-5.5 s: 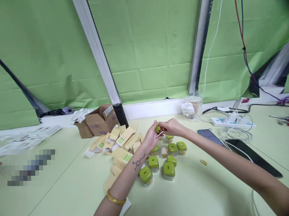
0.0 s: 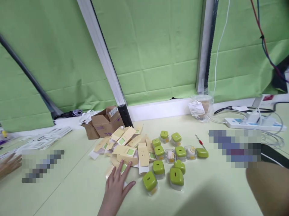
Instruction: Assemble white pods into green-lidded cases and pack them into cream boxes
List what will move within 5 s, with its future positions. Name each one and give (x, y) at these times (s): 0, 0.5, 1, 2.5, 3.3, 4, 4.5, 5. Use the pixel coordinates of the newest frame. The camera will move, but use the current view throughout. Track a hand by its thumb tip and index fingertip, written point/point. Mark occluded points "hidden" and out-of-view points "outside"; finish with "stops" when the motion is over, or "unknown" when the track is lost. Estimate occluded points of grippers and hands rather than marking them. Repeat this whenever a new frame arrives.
green lid: (150, 181) (150, 181) (167, 188) (189, 166) (190, 172) (191, 173) (195, 182) (200, 194)
yellow loop strap: hidden hidden hidden (189, 165) hidden hidden hidden (187, 183)
green-lidded clear case: (177, 178) (177, 178) (190, 170) hidden (192, 164) stops
flat cream box: (113, 172) (113, 173) (118, 178) stops
left hand: (130, 180)/(129, 164) (134, 179)/(130, 162) (168, 196)/(170, 179) (185, 169)/(186, 163) (185, 170)/(188, 171) (182, 171)/(185, 173) (193, 180)/(191, 184) (193, 186)/(186, 188)

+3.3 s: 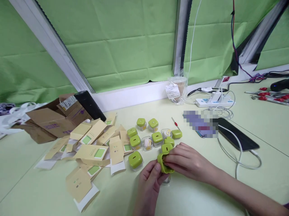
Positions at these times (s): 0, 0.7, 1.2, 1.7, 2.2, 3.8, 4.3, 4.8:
green lid: (165, 163) (166, 165) (169, 175) (174, 189) (181, 198) (137, 184) (143, 176) (140, 178)
clear case base: (166, 179) (166, 179) (166, 179) (166, 179) (166, 179) (147, 214) (145, 209) (142, 203)
white pod: hidden hidden hidden hidden hidden (155, 201) (156, 192) (161, 162)
left hand: (160, 163)/(163, 162) (156, 165)/(161, 164) (168, 172)/(166, 174) (168, 178)/(161, 181) (169, 185)/(168, 199) (131, 193)/(139, 177) (137, 182)/(138, 174) (135, 185)/(134, 175)
right hand: (169, 164)/(164, 162) (168, 168)/(163, 164) (176, 176)/(162, 173) (170, 208)/(163, 178) outside/(173, 187) (163, 206)/(154, 196) (160, 198)/(158, 194) (163, 152)/(156, 153)

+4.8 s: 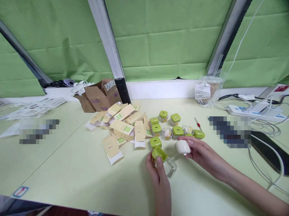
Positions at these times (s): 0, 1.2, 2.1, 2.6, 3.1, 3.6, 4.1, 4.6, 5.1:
green lid: (159, 155) (171, 163) (176, 169) (180, 173) (177, 167) (179, 176) (177, 178) (177, 183) (179, 181)
white pod: (183, 147) (178, 162) (182, 171) (185, 182) (180, 174) (182, 184) (182, 188) (188, 192) (187, 182)
right hand: (187, 139)/(178, 139) (180, 165)/(180, 159) (179, 177)/(189, 172) (187, 194)/(174, 162) (183, 184)/(175, 160) (189, 193)/(180, 173) (195, 188)/(179, 169) (192, 200)/(177, 178) (188, 193)/(180, 171)

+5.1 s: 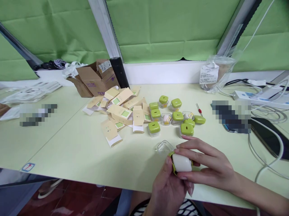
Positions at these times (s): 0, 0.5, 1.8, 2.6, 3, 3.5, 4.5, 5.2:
green lid: (174, 162) (174, 161) (171, 166) (170, 166) (168, 169) (173, 170) (175, 169) (182, 135)
white pod: (182, 163) (182, 169) hidden (177, 173) (173, 179) (177, 183) (178, 168) (178, 140)
left hand: (171, 158)/(184, 157) (174, 164)/(180, 150) (185, 186)/(179, 155) (189, 190)/(176, 152) (185, 181)/(174, 161) (190, 185)/(182, 165) (167, 162)/(176, 153) (169, 161)/(163, 145)
right hand: (183, 173)/(176, 153) (182, 178)/(171, 159) (196, 194)/(173, 179) (192, 190)/(174, 173) (188, 174)/(174, 160) (186, 188)/(180, 174) (183, 177)/(174, 160) (178, 141)/(174, 130)

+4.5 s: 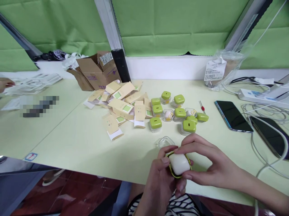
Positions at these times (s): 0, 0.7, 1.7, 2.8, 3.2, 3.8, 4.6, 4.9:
green lid: (176, 165) (185, 132) (170, 150) (186, 138) (200, 134) hidden hidden (181, 142)
clear case base: (165, 143) (166, 148) (165, 155) (177, 142) (196, 146) hidden hidden (179, 146)
white pod: (179, 164) (180, 137) hidden hidden hidden hidden hidden hidden
yellow loop strap: hidden hidden (171, 147) (190, 134) (202, 127) hidden hidden hidden
cream box with green label: (121, 107) (121, 107) (121, 107) (136, 105) (170, 122) (169, 134) (163, 147) (169, 121)
left hand: (169, 158)/(178, 149) (169, 156)/(164, 141) (156, 157)/(153, 135) (133, 113)/(124, 97) (164, 107)/(168, 107) (160, 123)/(151, 112) (166, 123)/(171, 128) (159, 119)/(174, 123)
right hand: (184, 172)/(176, 155) (181, 138)/(177, 126) (169, 161)/(162, 146) (183, 147)/(180, 128) (197, 143)/(188, 127) (184, 167)/(188, 120) (197, 132)/(193, 109) (190, 131)/(188, 121)

